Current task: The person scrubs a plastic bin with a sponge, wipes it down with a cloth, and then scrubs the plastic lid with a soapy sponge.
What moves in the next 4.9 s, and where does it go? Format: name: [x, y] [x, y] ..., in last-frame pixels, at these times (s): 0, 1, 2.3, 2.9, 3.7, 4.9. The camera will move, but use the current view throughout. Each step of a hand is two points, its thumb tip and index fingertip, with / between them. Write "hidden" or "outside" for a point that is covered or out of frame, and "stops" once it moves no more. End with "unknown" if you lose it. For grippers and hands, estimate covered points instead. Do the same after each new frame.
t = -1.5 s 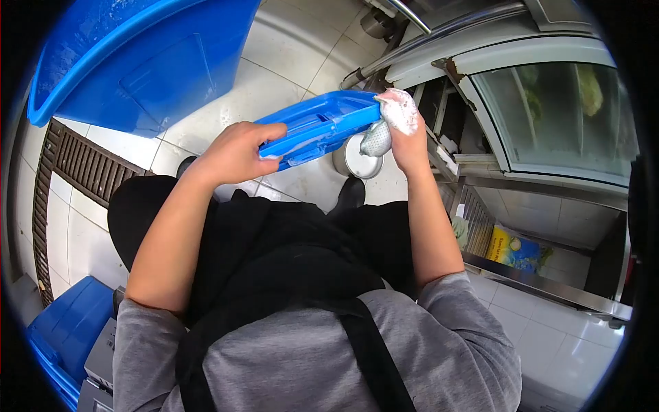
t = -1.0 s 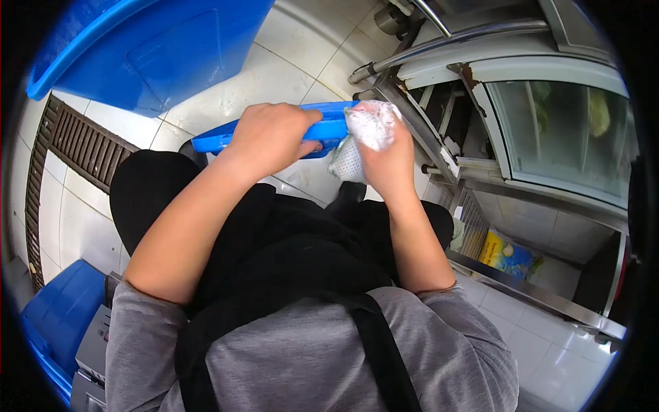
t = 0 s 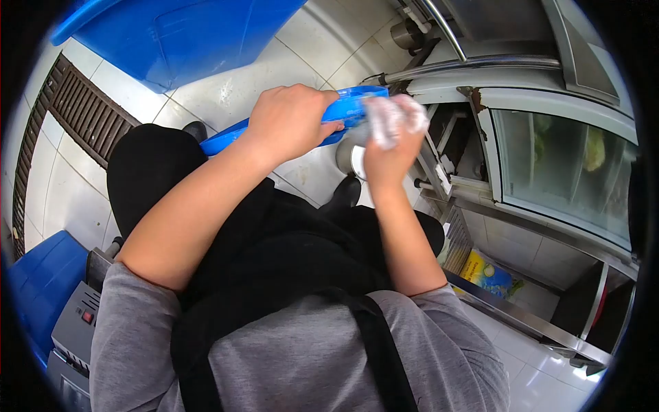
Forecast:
soapy mesh sponge cloth: [376, 124] [360, 123] [385, 123] [361, 124] [367, 119] [357, 124]
right hand: [367, 110]/[363, 100] [366, 109]/[357, 97] [384, 109]/[384, 93] [368, 114]/[360, 100] [362, 114]/[356, 100] [356, 117]/[350, 103]

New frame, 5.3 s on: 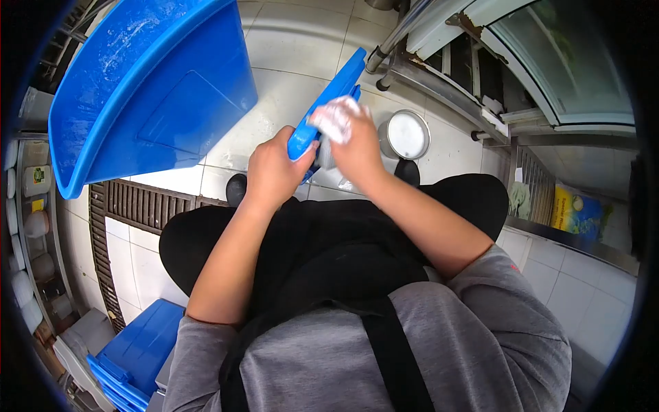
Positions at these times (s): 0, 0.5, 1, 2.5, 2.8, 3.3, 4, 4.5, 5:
blue plastic lid: [314, 118] [327, 107] [328, 107] [329, 106] [321, 112] [287, 126] [326, 146] [316, 138] [316, 151]
soapy mesh sponge cloth: [329, 130] [330, 138] [335, 126] [333, 127] [333, 122] [342, 117] [372, 116] [361, 120] [357, 120]
left hand: [315, 143]/[297, 142] [317, 145]/[299, 142] [319, 144]/[300, 145] [320, 148]/[303, 145] [316, 149]/[300, 143] [316, 156]/[299, 147] [305, 154]/[297, 144] stops
right hand: [328, 118]/[315, 112] [330, 124]/[316, 116] [335, 124]/[321, 111] [326, 119]/[321, 111] [324, 118]/[322, 110] [328, 106]/[327, 102] [357, 105]/[355, 100] [353, 98]/[358, 95] [340, 103]/[338, 100]

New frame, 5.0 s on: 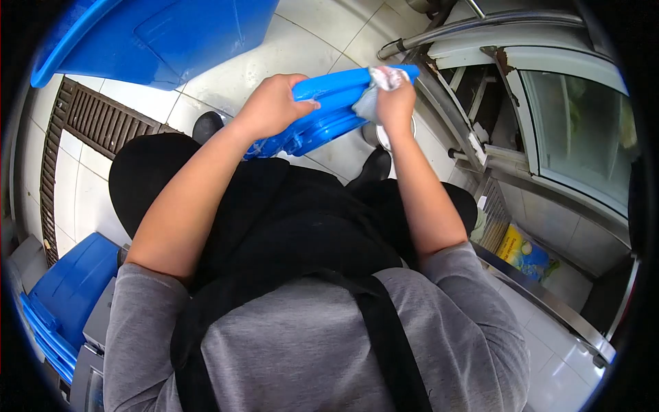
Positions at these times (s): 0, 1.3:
right hand: [365, 71]/[363, 68] [370, 90]/[369, 82]

